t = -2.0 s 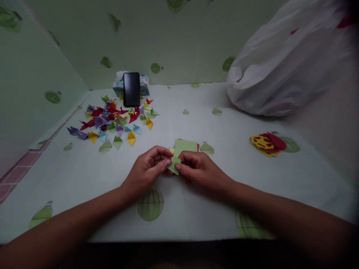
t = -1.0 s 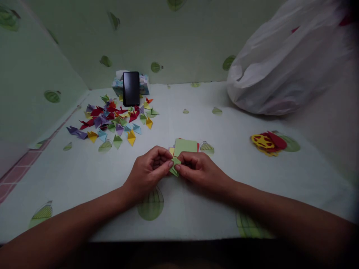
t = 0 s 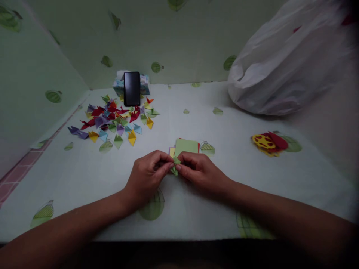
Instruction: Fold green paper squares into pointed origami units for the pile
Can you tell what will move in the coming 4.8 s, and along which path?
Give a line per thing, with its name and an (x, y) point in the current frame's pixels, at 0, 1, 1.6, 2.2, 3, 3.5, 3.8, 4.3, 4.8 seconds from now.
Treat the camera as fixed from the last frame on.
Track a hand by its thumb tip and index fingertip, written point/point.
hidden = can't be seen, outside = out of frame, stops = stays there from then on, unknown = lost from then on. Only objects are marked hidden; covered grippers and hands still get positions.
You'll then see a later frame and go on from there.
green folded origami paper: (176, 166) (173, 162) (172, 156) (175, 155) (175, 155) (174, 156) (172, 155) (175, 158) (176, 157)
left hand: (172, 164)/(172, 164) (172, 159)/(170, 155) (169, 154)/(165, 151) (174, 158)/(167, 152) (173, 158)/(166, 154) (172, 157)/(164, 156) (169, 155)/(161, 153) (173, 159)/(167, 156) (175, 159)/(171, 156)
right hand: (176, 167)/(185, 174) (172, 165)/(183, 174) (171, 163)/(180, 169) (172, 162)/(179, 165) (173, 163)/(179, 163) (176, 160)/(182, 166) (179, 154)/(185, 161) (176, 160)/(184, 166) (176, 161)/(184, 165)

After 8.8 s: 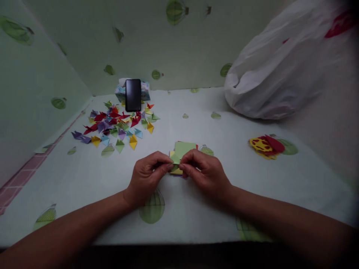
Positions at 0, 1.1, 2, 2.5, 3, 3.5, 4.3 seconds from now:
green folded origami paper: (176, 162) (175, 167) (175, 175) (173, 172) stops
right hand: (180, 165)/(183, 169) (176, 164)/(183, 166) (180, 167)/(177, 174) (180, 168)/(174, 170) (176, 166)/(178, 169) stops

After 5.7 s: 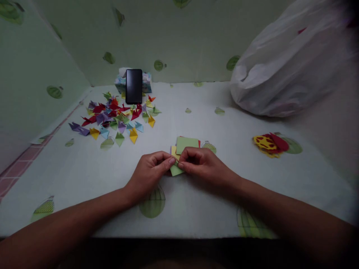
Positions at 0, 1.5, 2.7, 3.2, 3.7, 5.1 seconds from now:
right hand: (178, 164)/(185, 169) (179, 163)/(182, 166) (179, 164)/(184, 167) (180, 164)/(183, 168) (178, 166)/(183, 170) (180, 157)/(182, 162)

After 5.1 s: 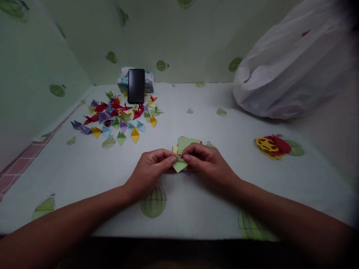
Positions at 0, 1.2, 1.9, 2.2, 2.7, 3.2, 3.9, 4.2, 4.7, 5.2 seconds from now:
right hand: (182, 157)/(184, 162) (178, 163)/(184, 168) (180, 159)/(186, 166) (180, 160)/(185, 167) (180, 160)/(186, 167) (181, 161)/(185, 169) stops

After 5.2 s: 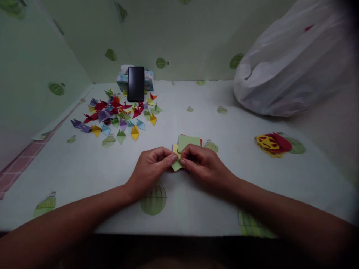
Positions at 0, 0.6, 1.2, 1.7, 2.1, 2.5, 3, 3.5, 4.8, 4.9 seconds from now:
green folded origami paper: (177, 163) (179, 162) (182, 156) (178, 154) (178, 154) (177, 153) (175, 154) (177, 156) stops
left hand: (179, 156)/(178, 161) (181, 157)/(180, 160) (181, 161)/(180, 158) (179, 156)/(175, 158) (179, 156)/(172, 158) (178, 155)/(171, 156) (178, 153)/(168, 152) (179, 155)/(176, 149) (178, 153)/(173, 157) (178, 153)/(174, 156)
right hand: (181, 161)/(185, 165) (181, 157)/(186, 161) (184, 152)/(190, 157) (182, 153)/(187, 158) (181, 154)/(187, 159) (180, 153)/(187, 159) (178, 159)/(185, 159) (180, 157)/(186, 157) (180, 158)/(185, 160) (180, 157)/(185, 162)

